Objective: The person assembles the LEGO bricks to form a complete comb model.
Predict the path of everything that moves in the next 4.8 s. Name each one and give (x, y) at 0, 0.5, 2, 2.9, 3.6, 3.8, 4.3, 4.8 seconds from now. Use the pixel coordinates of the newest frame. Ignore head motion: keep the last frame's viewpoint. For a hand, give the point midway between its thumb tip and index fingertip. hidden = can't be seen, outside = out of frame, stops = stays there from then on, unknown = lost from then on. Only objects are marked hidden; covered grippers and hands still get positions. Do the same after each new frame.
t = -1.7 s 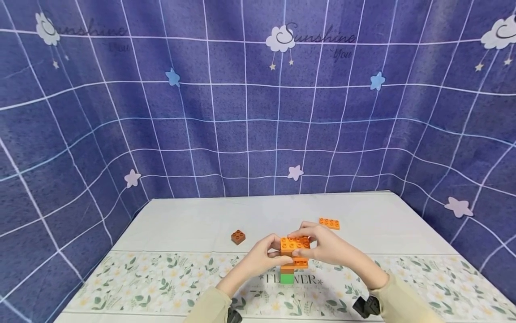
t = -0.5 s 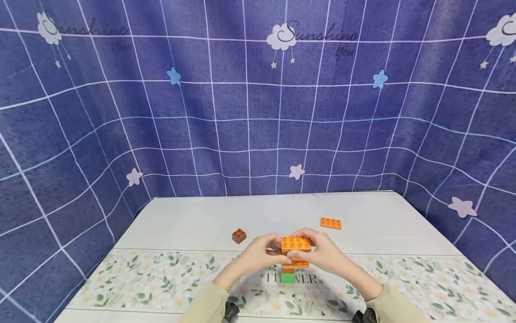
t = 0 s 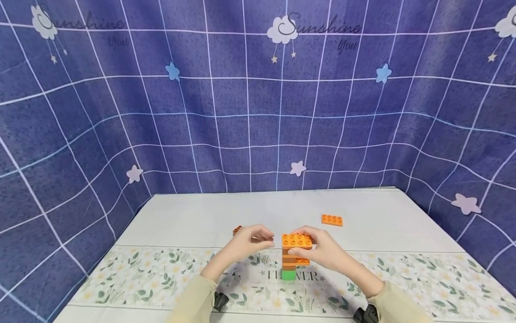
brown square brick: (237, 231) hidden (239, 232) (245, 230) (257, 224) (261, 223) (269, 222) (277, 222)
left hand: (269, 241) (249, 225) (238, 233) (240, 230) (251, 223) (255, 222) (262, 219) (270, 220)

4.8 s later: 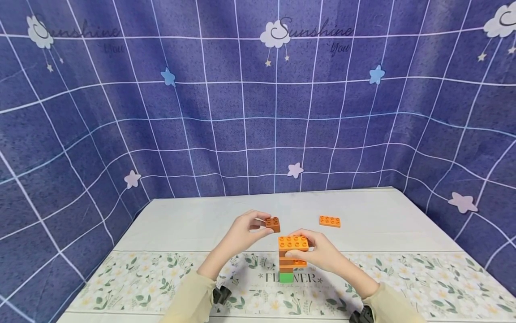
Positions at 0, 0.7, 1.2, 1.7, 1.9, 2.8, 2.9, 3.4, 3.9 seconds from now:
brown square brick: (272, 224) (282, 231) (285, 235) stops
left hand: (266, 223) (276, 229) (279, 235) (282, 236) stops

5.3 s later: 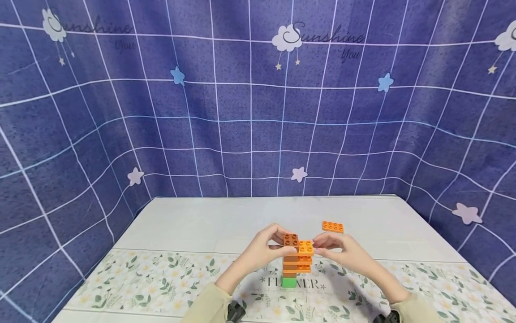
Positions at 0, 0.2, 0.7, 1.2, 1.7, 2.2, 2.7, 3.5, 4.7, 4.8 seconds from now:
right hand: (309, 247) (314, 244) (321, 238) (323, 233) (321, 230) (323, 225) (326, 224) (326, 225) (327, 234) (327, 234)

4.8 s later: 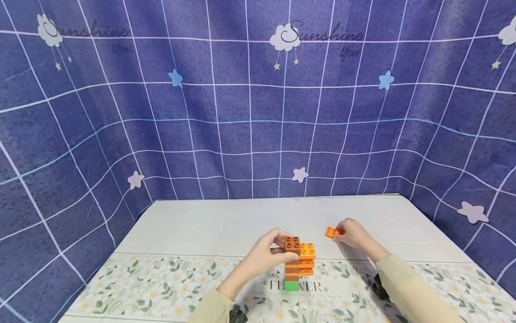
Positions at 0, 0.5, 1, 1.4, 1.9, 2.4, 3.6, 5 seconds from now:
flat orange 2x4 plate: (334, 232) (337, 230) (334, 231) (331, 230) (327, 229) (324, 228) (309, 232) (301, 241)
right hand: (330, 235) (329, 233) (327, 232) (323, 231) (319, 229) (315, 227) (298, 230) (290, 243)

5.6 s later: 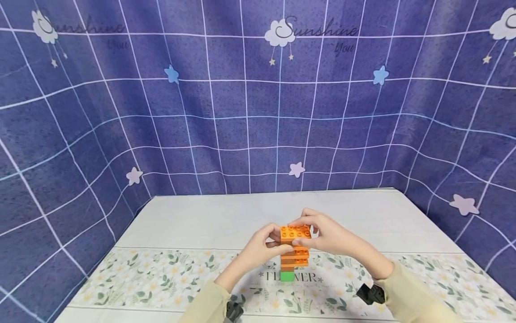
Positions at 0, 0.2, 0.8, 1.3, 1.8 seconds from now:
brown square brick: (287, 242) (286, 242) (287, 244) (287, 239) (283, 229)
flat orange 2x4 plate: (296, 232) (296, 233) (296, 233) (295, 227) (290, 222)
left hand: (283, 243) (283, 243) (281, 242) (279, 237) (275, 231)
right hand: (286, 235) (286, 234) (297, 234) (299, 227) (290, 223)

